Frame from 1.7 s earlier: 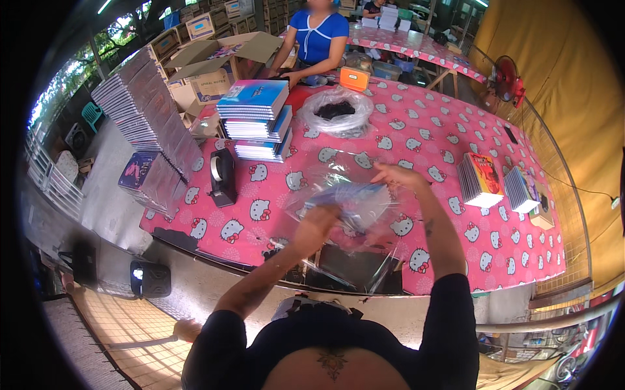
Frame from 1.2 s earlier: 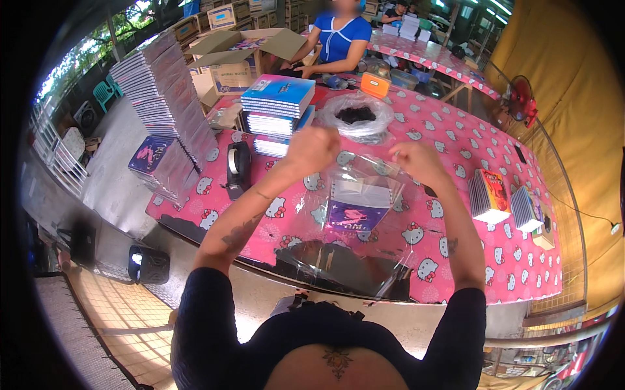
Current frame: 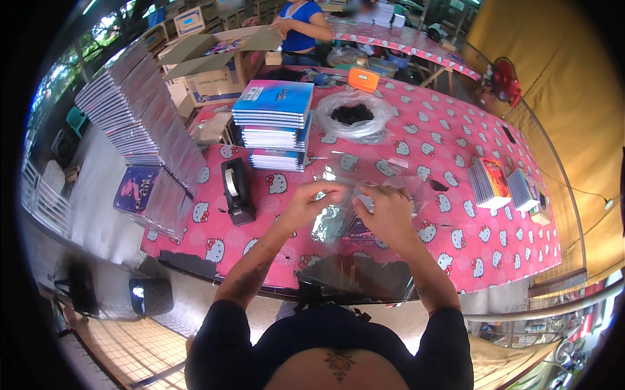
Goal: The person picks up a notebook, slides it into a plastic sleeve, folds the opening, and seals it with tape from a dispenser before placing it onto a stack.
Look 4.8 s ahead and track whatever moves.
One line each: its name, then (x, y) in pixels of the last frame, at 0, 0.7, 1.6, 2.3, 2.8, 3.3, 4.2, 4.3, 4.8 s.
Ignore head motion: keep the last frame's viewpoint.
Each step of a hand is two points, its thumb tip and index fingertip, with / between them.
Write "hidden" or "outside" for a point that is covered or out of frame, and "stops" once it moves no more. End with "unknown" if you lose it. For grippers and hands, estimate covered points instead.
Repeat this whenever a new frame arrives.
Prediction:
purple-cover notebook bundle in clear plastic: (365, 214) (375, 217) (378, 217) (379, 220) (375, 216) (374, 216) (365, 215) (378, 214) (386, 208)
left hand: (335, 199)/(342, 188) (378, 197)/(383, 194) (359, 198)/(363, 185) (368, 221)/(370, 207) (369, 200)/(363, 183) (233, 203)/(233, 205) (361, 197)/(363, 197) (372, 189)/(373, 192) (364, 224)/(354, 195)
right hand: (356, 202)/(364, 193) (392, 236)/(389, 211) (393, 166)/(386, 155) (390, 217)/(390, 208) (390, 201)/(388, 185) (390, 196)/(389, 188) (384, 197)/(384, 184) (389, 196)/(391, 183) (385, 227)/(366, 216)

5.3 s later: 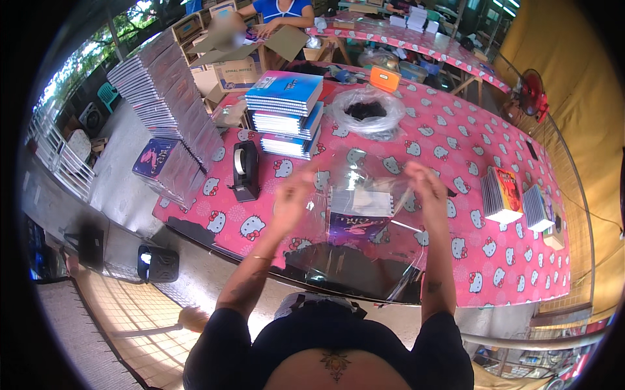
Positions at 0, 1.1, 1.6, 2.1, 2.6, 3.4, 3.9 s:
left hand: (306, 179)/(307, 170) (328, 185)/(336, 178) (363, 198)/(368, 195) (345, 182)/(348, 178) (358, 196)/(363, 188) (341, 186)/(345, 171) (340, 201)/(347, 176)
right hand: (410, 181)/(406, 168) (348, 214)/(349, 191) (364, 235)/(355, 211) (369, 221)/(370, 193) (361, 236)/(354, 209) (356, 180)/(359, 169) (370, 209)/(366, 176)

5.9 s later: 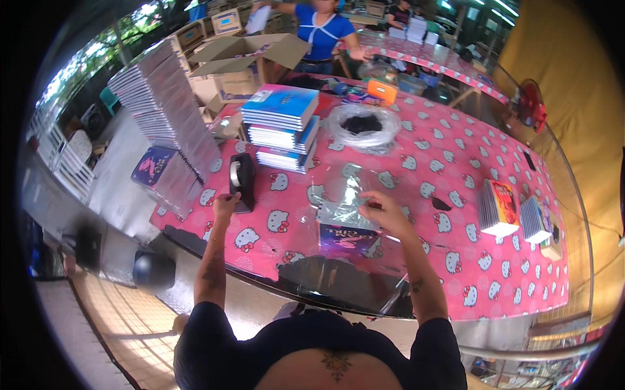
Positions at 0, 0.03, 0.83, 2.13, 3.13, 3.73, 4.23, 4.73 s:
purple-cover notebook bundle in clear plastic: (349, 227) (349, 226) (356, 228) (162, 154) stops
spiral notebook bundle with blue and purple covers: (280, 105) (280, 105) (280, 105) (284, 101) (245, 222) (272, 213) (364, 229) (367, 228)
clear plastic wrapping sheet: hidden hidden hidden (354, 223) (354, 223) (354, 223) (354, 223) (364, 235)
left hand: (238, 195)/(236, 195) (240, 194)/(238, 194) (354, 204)/(355, 200) (146, 158)/(146, 168) (241, 236)/(220, 208) (262, 224)/(248, 198) (354, 218)/(338, 216) (312, 266)/(313, 257)
right hand: (359, 210)/(360, 196) (361, 210)/(362, 197) (369, 214)/(370, 195) (312, 92)/(318, 94) (260, 236)/(266, 205) (284, 227)/(299, 194) (391, 239)/(384, 243) (366, 293)/(369, 286)

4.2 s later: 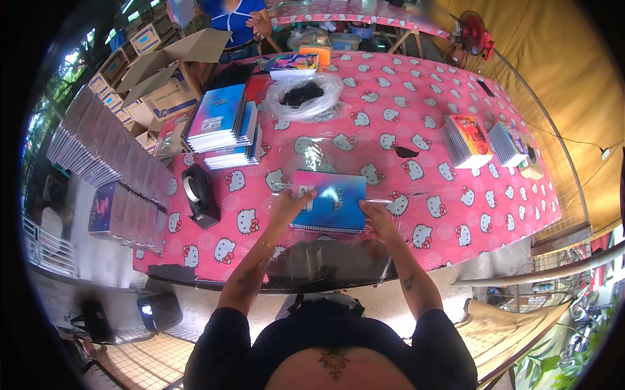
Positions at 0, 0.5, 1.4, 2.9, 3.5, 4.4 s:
clear plastic wrapping sheet: (332, 210) (332, 207) (333, 194) (336, 189) (340, 186) (331, 200)
left hand: (315, 195)/(299, 198) (292, 257)/(290, 248) (286, 193)/(288, 193) (331, 154)/(332, 151) (338, 153)/(341, 148) (331, 209)/(334, 199)
right hand: (361, 203)/(355, 208) (356, 264)/(356, 256) (391, 195)/(386, 197) (319, 232)/(324, 210) (317, 233)/(323, 211) (325, 232)/(328, 210)

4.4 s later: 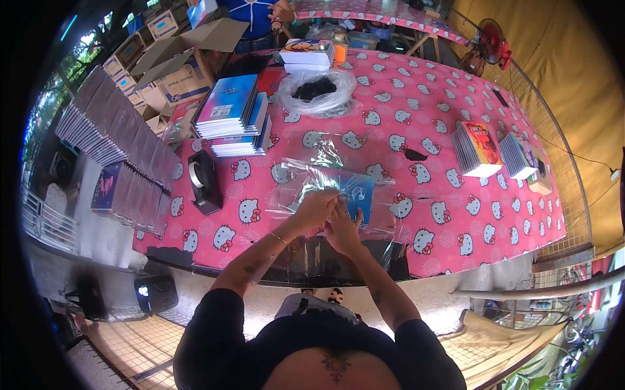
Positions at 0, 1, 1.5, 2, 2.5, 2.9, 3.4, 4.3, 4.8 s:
spiral notebook bundle with blue and purple covers: (339, 199) (337, 189) (337, 191) (341, 192) (347, 186) (324, 188) (315, 188) (321, 191) (327, 189)
clear plastic wrapping sheet: (334, 195) (325, 189) (333, 189) (336, 190) (339, 186) (317, 180) (298, 183) (314, 175) (324, 172)
left hand: (333, 204)/(338, 195) (199, 195)/(200, 194) (275, 195)/(274, 193) (341, 205)/(323, 203) (313, 202)/(317, 192) (220, 186)/(211, 178) (197, 206)/(195, 206) (302, 159)/(306, 154) (309, 164)/(312, 159)
right hand: (325, 226)/(330, 205) (344, 220)/(346, 202) (344, 221)/(346, 205) (338, 217)/(347, 198) (364, 148)/(362, 162) (348, 178)/(345, 154) (288, 180)/(290, 152) (328, 203)/(330, 167) (347, 203)/(344, 181)

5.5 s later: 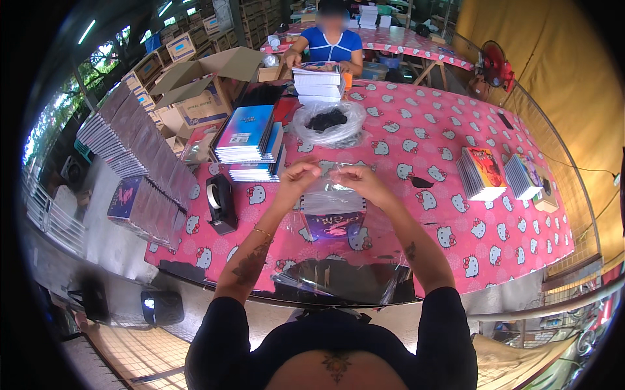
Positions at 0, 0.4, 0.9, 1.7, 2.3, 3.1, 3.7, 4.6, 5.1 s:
spiral notebook bundle with blue and purple covers: (334, 214) (332, 214) (338, 217) (334, 215) (333, 215) (335, 220) (334, 222) (319, 230) (320, 227)
clear plastic wrapping sheet: (334, 198) (332, 203) (336, 204) (330, 203) (331, 203) (337, 209) (335, 203) (315, 215) (315, 213)
left hand: (321, 178)/(323, 167) (318, 213)/(321, 189) (324, 207)/(326, 191) (218, 217)/(218, 218) (282, 189)/(281, 186) (348, 220)/(346, 186) (306, 219)/(302, 200) (219, 237)/(218, 235) (284, 213)/(283, 190)
right hand: (337, 183)/(333, 173) (348, 215)/(338, 184) (348, 214)/(348, 201) (348, 197)/(347, 188) (345, 198)/(344, 183) (304, 245)/(287, 239) (358, 213)/(357, 198) (313, 226)/(315, 213) (303, 227)/(302, 202)

